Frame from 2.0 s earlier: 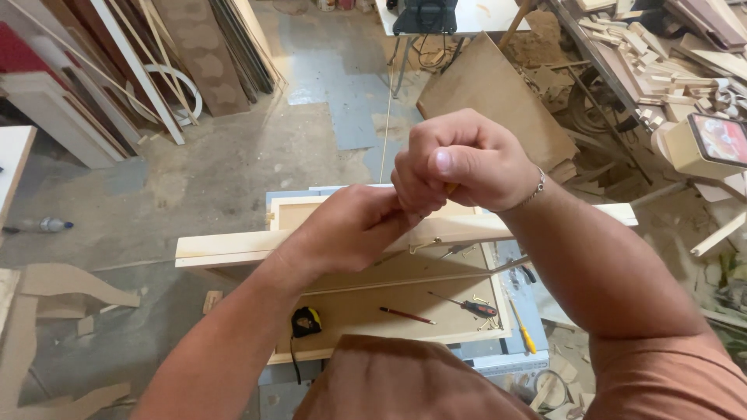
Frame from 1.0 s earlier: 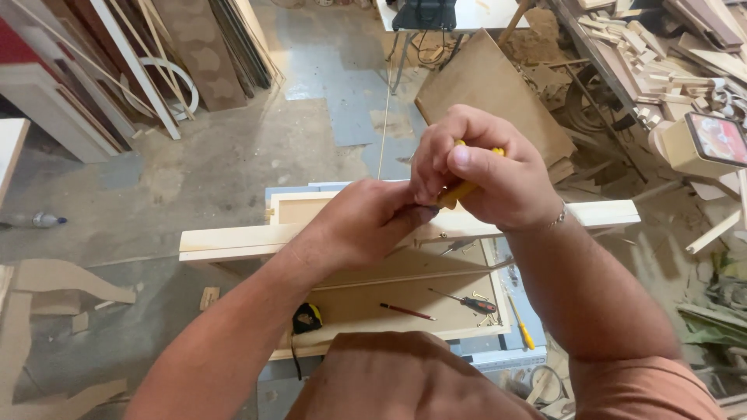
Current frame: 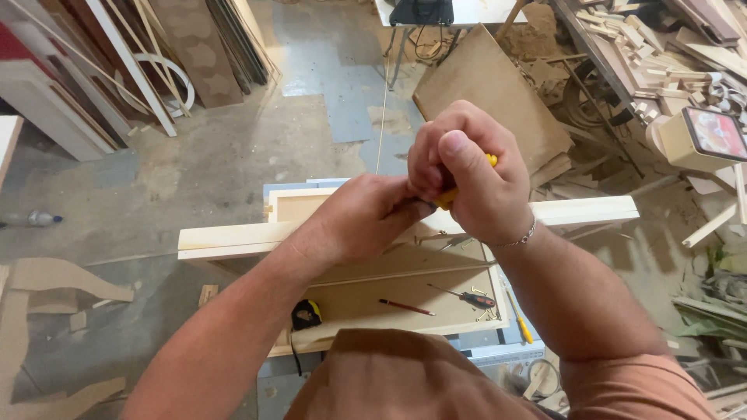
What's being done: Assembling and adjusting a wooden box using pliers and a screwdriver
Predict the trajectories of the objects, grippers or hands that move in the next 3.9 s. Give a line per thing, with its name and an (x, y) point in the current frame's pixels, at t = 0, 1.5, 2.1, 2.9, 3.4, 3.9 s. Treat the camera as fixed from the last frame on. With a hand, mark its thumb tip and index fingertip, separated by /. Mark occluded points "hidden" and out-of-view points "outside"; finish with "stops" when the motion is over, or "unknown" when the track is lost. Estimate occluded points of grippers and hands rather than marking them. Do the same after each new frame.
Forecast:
yellow-handled pliers: (453, 191) (527, 139) (605, 215) (564, 251) (560, 245) (541, 253)
hinged wooden box: (399, 247) (401, 249) (411, 251) (400, 257) (401, 256) (419, 237)
left hand: (425, 209)/(420, 213) (415, 195)/(427, 202) (426, 254)/(436, 248) (437, 306)/(426, 310) (433, 294)/(423, 318) (427, 247)/(430, 256)
right hand: (451, 132)/(434, 156) (551, 128)/(610, 19) (516, 287)/(508, 253) (522, 329)/(508, 304) (517, 328)/(505, 299) (505, 270)/(498, 242)

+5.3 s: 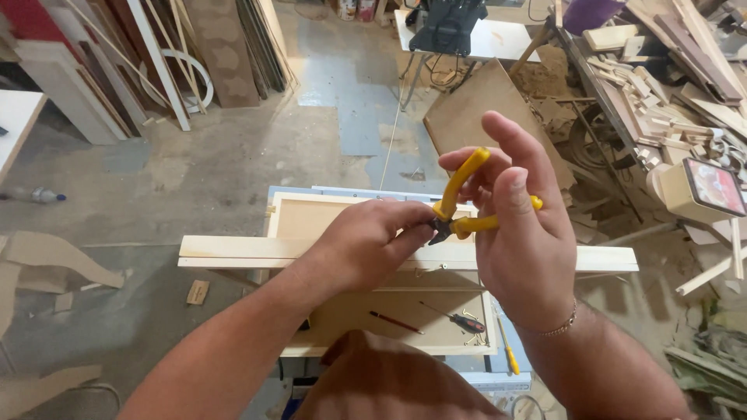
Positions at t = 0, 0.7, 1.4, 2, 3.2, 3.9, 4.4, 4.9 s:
yellow-handled pliers: (463, 208) (462, 211) (457, 211) (457, 206) (450, 198) (440, 217) (452, 194) (454, 198)
left hand: (427, 228)/(441, 224) (425, 232)/(436, 232) (422, 247)/(440, 227) (432, 243)/(435, 232) (429, 239)/(428, 242) (429, 237)/(416, 243) (426, 234)/(415, 246) (422, 227)/(410, 247)
right hand: (518, 170)/(491, 121) (511, 172)/(489, 139) (501, 165)/(476, 169) (493, 186)/(443, 165) (439, 179)/(453, 199) (432, 157)/(434, 192) (458, 198)/(441, 202) (455, 186)/(432, 194)

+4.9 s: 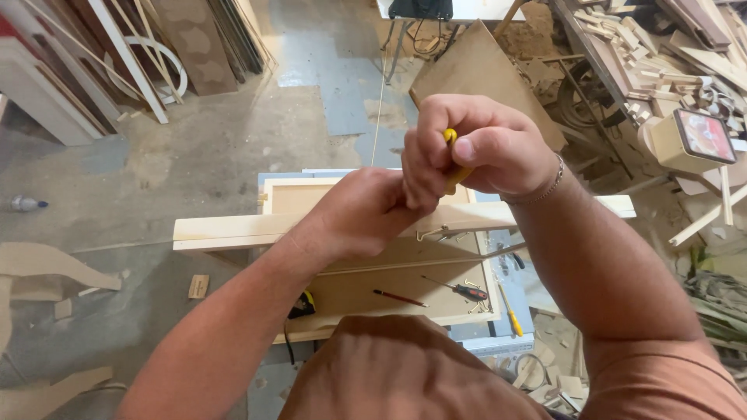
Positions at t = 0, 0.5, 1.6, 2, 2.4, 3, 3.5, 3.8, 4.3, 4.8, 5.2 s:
yellow-handled pliers: (456, 167) (447, 198) (462, 196) (462, 197) (461, 198) (460, 199) (443, 216) (452, 209) (447, 200) (454, 194) (455, 178)
hinged wooden box: (392, 245) (387, 248) (388, 252) (388, 245) (394, 243) (400, 249) (391, 244) (397, 246) (397, 255) (409, 254) (418, 244)
left hand: (423, 200)/(411, 222) (430, 206)/(431, 211) (432, 226)/(432, 218) (420, 220)/(434, 223) (431, 215)/(435, 218) (433, 217)/(428, 235) (429, 209)/(433, 218) (437, 220)/(419, 223) (435, 228)/(431, 225) (435, 233)/(413, 234) (445, 219)/(414, 223)
right hand: (457, 154)/(433, 165) (456, 123)/(446, 150) (525, 152)/(448, 185) (501, 199)/(493, 224) (462, 129)/(482, 187) (465, 191)/(463, 208) (462, 147)/(446, 199) (456, 139)/(449, 176) (446, 151)/(448, 154) (482, 198)/(402, 201) (463, 127)/(407, 189)

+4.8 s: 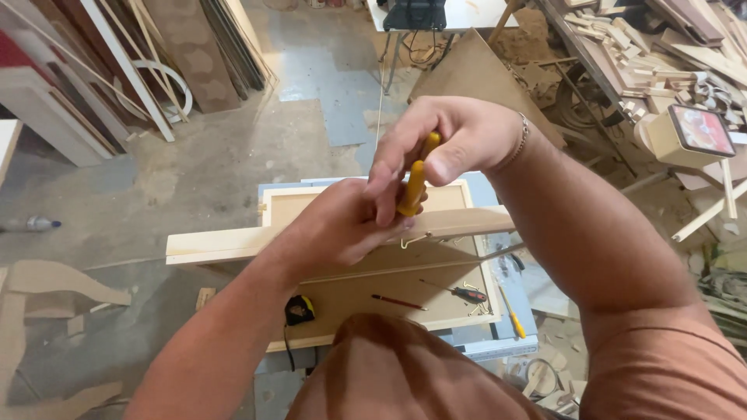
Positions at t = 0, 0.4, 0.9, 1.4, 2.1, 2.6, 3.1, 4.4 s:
yellow-handled pliers: (414, 183) (417, 169) (426, 155) (420, 155) (424, 173) (423, 183) (447, 161) hidden
hinged wooden box: (388, 247) (397, 238) (395, 235) (390, 234) (383, 237) (379, 237) (384, 246) (430, 227)
left hand: (411, 225)/(391, 228) (420, 213)/(392, 218) (412, 206)/(389, 219) (407, 198)/(405, 207) (402, 199)/(408, 207) (404, 197)/(415, 196) (385, 202)/(415, 197) (401, 206)/(385, 216)
right hand: (436, 184)/(370, 193) (419, 120)/(375, 182) (413, 118)/(409, 174) (409, 118)/(406, 149) (411, 106)/(407, 143) (461, 107)/(439, 143) (467, 135)/(501, 54) (478, 218)/(500, 208)

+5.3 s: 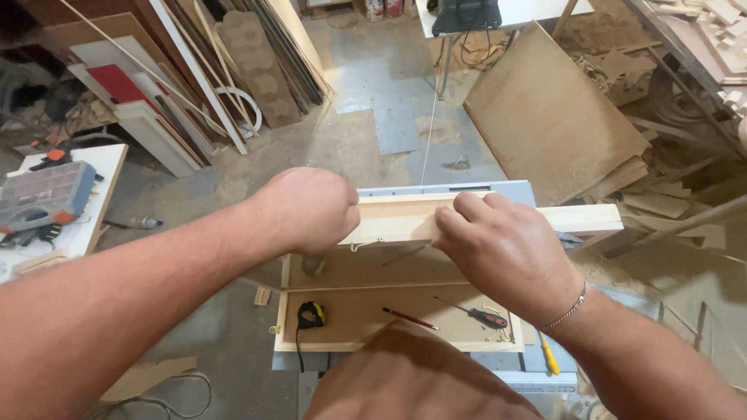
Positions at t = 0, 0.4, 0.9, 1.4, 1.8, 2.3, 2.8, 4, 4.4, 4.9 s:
yellow-handled pliers: hidden hidden hidden hidden hidden hidden hidden (300, 193) (298, 187) (314, 185)
hinged wooden box: (399, 251) (397, 252) (407, 254) (395, 252) (391, 252) (390, 254) (376, 253) (314, 259) (334, 258) (352, 249)
left hand: (345, 214)/(327, 229) (349, 217)/(334, 227) (364, 216)/(341, 223) (353, 213)/(340, 225) (353, 218)/(337, 227) (339, 229)/(342, 234) (344, 218)/(329, 212) (333, 221)/(344, 216) (343, 216)/(336, 222) (352, 211)/(335, 229)
right hand: (438, 230)/(459, 233) (439, 235)/(458, 234) (446, 228)/(467, 237) (440, 231)/(461, 232) (438, 229)/(459, 236) (442, 231)/(461, 240) (439, 241)/(456, 232) (301, 158)/(267, 140) (284, 127)/(269, 173) (288, 127)/(283, 182)

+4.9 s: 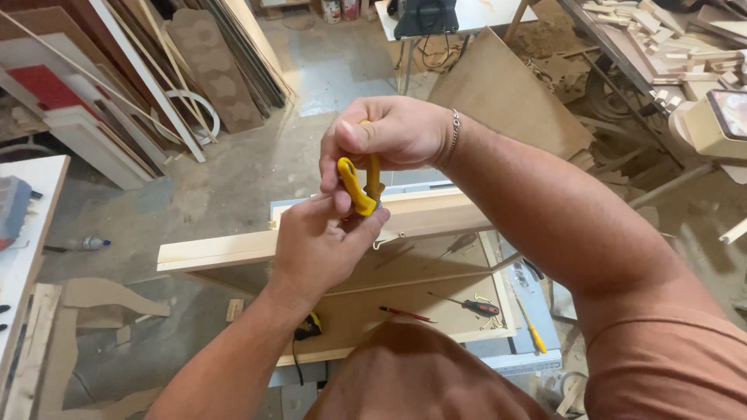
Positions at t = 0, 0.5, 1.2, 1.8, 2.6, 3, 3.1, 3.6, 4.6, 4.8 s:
yellow-handled pliers: (362, 187) (365, 178) (370, 177) (370, 188) (361, 194) (363, 183) (358, 204) (368, 213) (360, 194) (363, 206)
hinged wooden box: (385, 251) (387, 244) (385, 244) (377, 249) (364, 262) (370, 268) (368, 268) (381, 266) (377, 258) (378, 269)
left hand: (383, 212)/(364, 231) (384, 206)/(352, 230) (378, 211)/(355, 231) (372, 211)/(352, 233) (380, 222)/(357, 227) (368, 233)/(358, 240) (376, 234)/(355, 243) (379, 236)/(357, 244) (380, 229)/(371, 225) (386, 234)/(369, 232)
right hand: (339, 128)/(325, 186) (343, 119)/(342, 186) (346, 136)/(362, 202) (322, 155)/(341, 186) (322, 174)/(334, 178) (319, 176)/(346, 174) (332, 196)/(325, 177) (360, 170)/(325, 213) (381, 125)/(348, 178) (369, 138)/(345, 192)

